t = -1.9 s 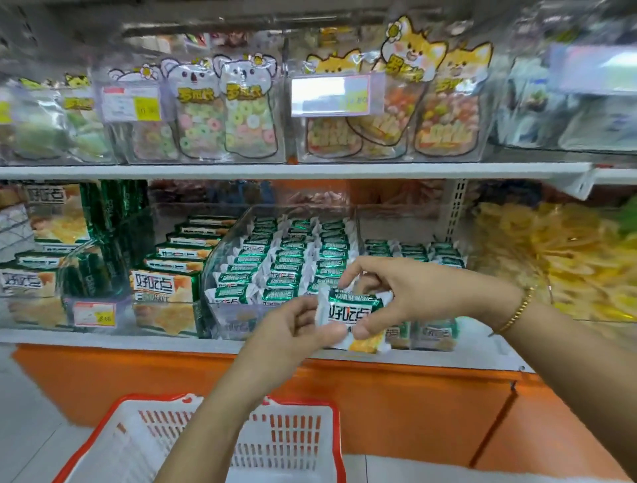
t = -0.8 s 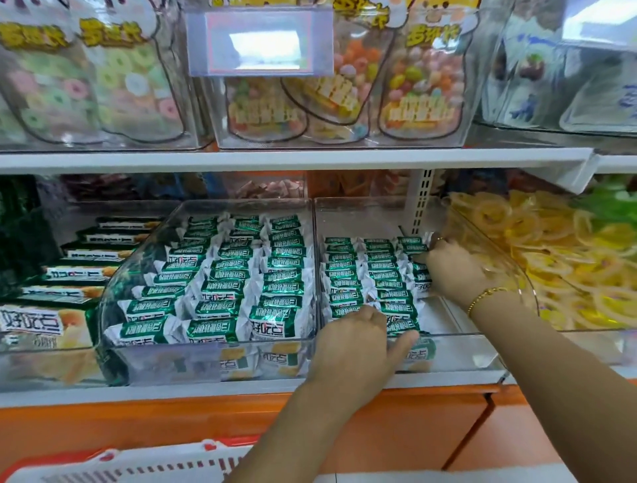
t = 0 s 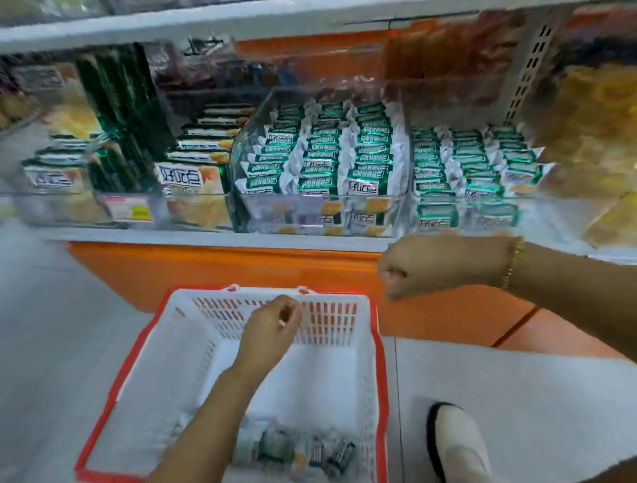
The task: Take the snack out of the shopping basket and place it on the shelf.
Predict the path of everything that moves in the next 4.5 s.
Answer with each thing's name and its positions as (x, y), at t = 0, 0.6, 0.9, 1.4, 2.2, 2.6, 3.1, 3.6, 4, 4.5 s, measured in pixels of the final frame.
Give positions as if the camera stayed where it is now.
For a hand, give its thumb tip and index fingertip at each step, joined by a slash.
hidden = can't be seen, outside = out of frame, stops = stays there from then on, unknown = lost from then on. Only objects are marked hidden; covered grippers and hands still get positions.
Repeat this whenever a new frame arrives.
green and white snack packet: (311, 456) (310, 460) (310, 463) (295, 405) (287, 276) (259, 317) (320, 304) (478, 196) (574, 118) (527, 178)
green and white snack packet: hidden (245, 443) (247, 450) (256, 391) (270, 284) (265, 340) (302, 328) (457, 173) (573, 101) (524, 168)
left hand: (301, 305)/(300, 317) (238, 447)/(255, 416) (240, 444)/(255, 430) (234, 395)/(254, 387) (266, 283)/(284, 275) (269, 294)/(289, 299) (310, 295)/(328, 291) (468, 213)/(442, 165) (497, 196)/(485, 167) (475, 225)/(472, 208)
right hand: (380, 297)/(401, 290) (282, 448)/(295, 437) (283, 460)/(299, 456) (286, 406)/(301, 412) (282, 298)/(285, 252) (273, 327)/(224, 291) (335, 320)/(279, 269) (471, 232)/(425, 160) (559, 145)/(581, 116) (554, 170)/(540, 169)

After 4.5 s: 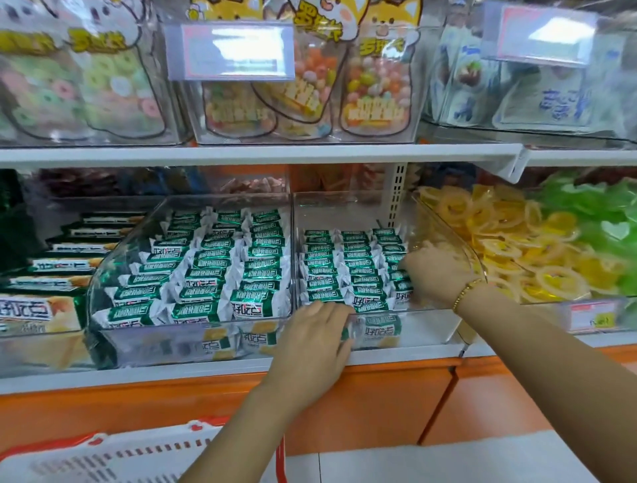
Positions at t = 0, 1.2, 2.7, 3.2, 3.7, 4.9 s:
green and white snack packet: (400, 286) hidden (402, 303) (402, 303) (402, 303) hidden
green and white snack packet: (398, 274) hidden (399, 289) (399, 289) (399, 289) hidden
green and white snack packet: outside outside outside outside (116, 476) (404, 311)
green and white snack packet: outside outside outside outside outside (367, 291)
left hand: (358, 342)/(354, 324) outside outside/(140, 473) (120, 466)/(160, 453) (119, 473)/(166, 443) (399, 306)/(372, 251)
right hand: (420, 276)/(411, 274) outside outside/(134, 475) (184, 469)/outside outside/(137, 456) (400, 336)/(370, 288)

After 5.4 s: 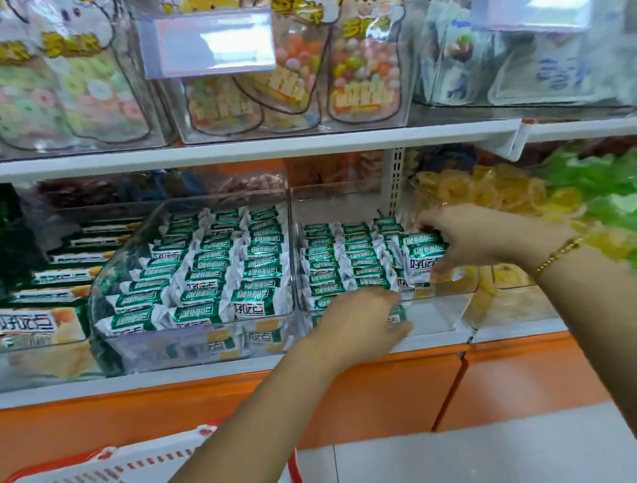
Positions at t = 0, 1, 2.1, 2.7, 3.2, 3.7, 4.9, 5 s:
green and white snack packet: (423, 257) (427, 317) stops
green and white snack packet: (419, 241) (420, 296) stops
green and white snack packet: hidden hidden outside outside (113, 455) (107, 468) (128, 465) (153, 431)
green and white snack packet: hidden hidden outside outside outside outside (91, 463) (102, 445)
left hand: (414, 319)/(399, 294) (339, 312)/(330, 341) outside outside outside/(80, 441) outside/(65, 412) (134, 460)/(143, 412) (156, 428)/(159, 394)
right hand: (430, 277)/(417, 238) (399, 287)/(417, 289) outside outside outside/(102, 451) outside/(114, 457) (139, 482)/(121, 458) (144, 464)/(133, 371)

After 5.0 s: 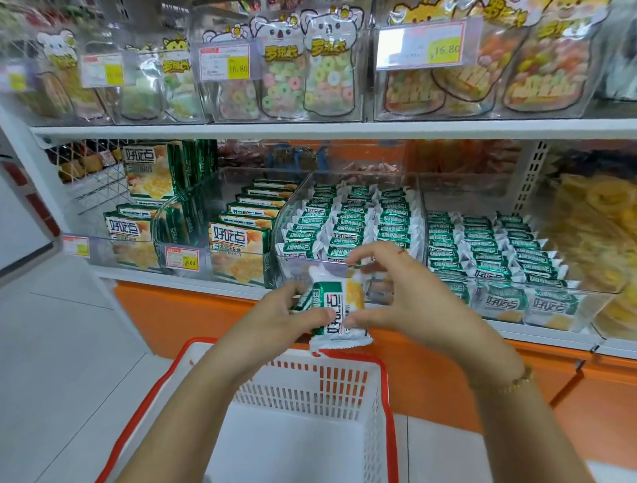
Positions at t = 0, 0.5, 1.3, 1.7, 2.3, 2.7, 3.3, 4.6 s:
green and white snack packet: (337, 307) (446, 198) (438, 199) stops
green and white snack packet: (310, 304) (436, 187) (440, 191) stops
green and white snack packet: outside outside outside outside outside outside outside (404, 272)
green and white snack packet: outside outside outside outside outside outside (221, 447) (389, 248)
left hand: (337, 307)/(334, 291) (415, 183)/(406, 192) (395, 224)/(391, 206) (389, 224)/(385, 207) (228, 440)/(227, 421) outside/(202, 473) (225, 441)/(232, 447) (417, 286)/(399, 257)
right hand: (337, 321)/(335, 264) (437, 203)/(430, 209) (426, 209)/(456, 191) (446, 207)/(467, 194) (293, 454)/(300, 439) outside outside (403, 283)/(385, 238)

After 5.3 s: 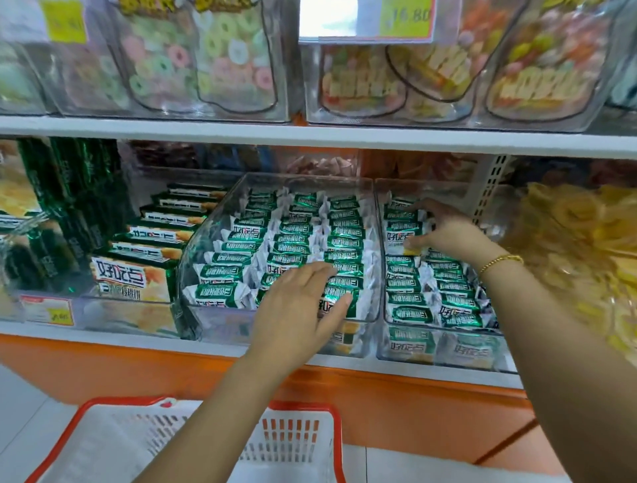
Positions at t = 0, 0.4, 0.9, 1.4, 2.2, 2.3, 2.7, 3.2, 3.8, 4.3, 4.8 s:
green and white snack packet: outside outside outside outside outside outside outside (178, 464) (233, 479) (263, 398) (442, 229)
green and white snack packet: outside outside outside outside outside outside outside outside outside (237, 416) (455, 209)
left hand: (348, 292)/(332, 274) (346, 293)/(330, 277) (348, 294)/(339, 260) (194, 451)/(174, 473) outside outside outside (157, 482)/(170, 468) outside/(201, 455) (235, 387)/(264, 373) (404, 254)/(380, 237)
right hand: (399, 242)/(407, 209) (386, 242)/(415, 200) (395, 233)/(423, 228) (248, 421)/(264, 423) outside outside outside (191, 455)/(180, 452) (216, 471)/(228, 423) (230, 448)/(255, 343) (428, 249)/(446, 201)

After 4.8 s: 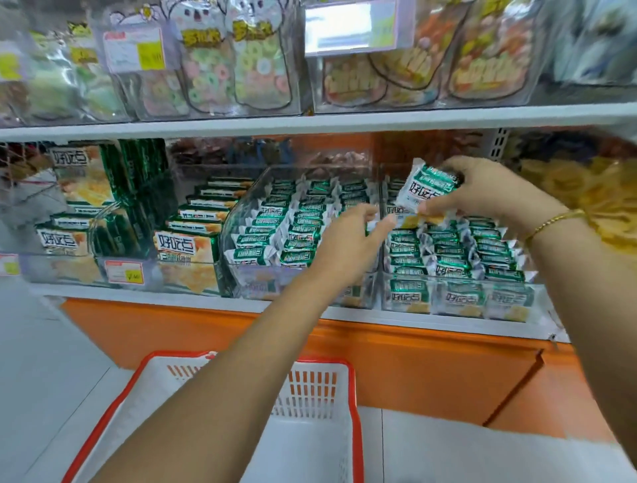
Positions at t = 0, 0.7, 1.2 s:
green and white snack packet: (425, 192) (408, 205) (406, 208)
green and white snack packet: (435, 176) (407, 191) (407, 194)
left hand: (393, 213)/(377, 204) (392, 216)/(382, 192) (396, 231)/(377, 204)
right hand: (415, 210)/(433, 173) (399, 235)/(400, 184) (402, 239)/(408, 193)

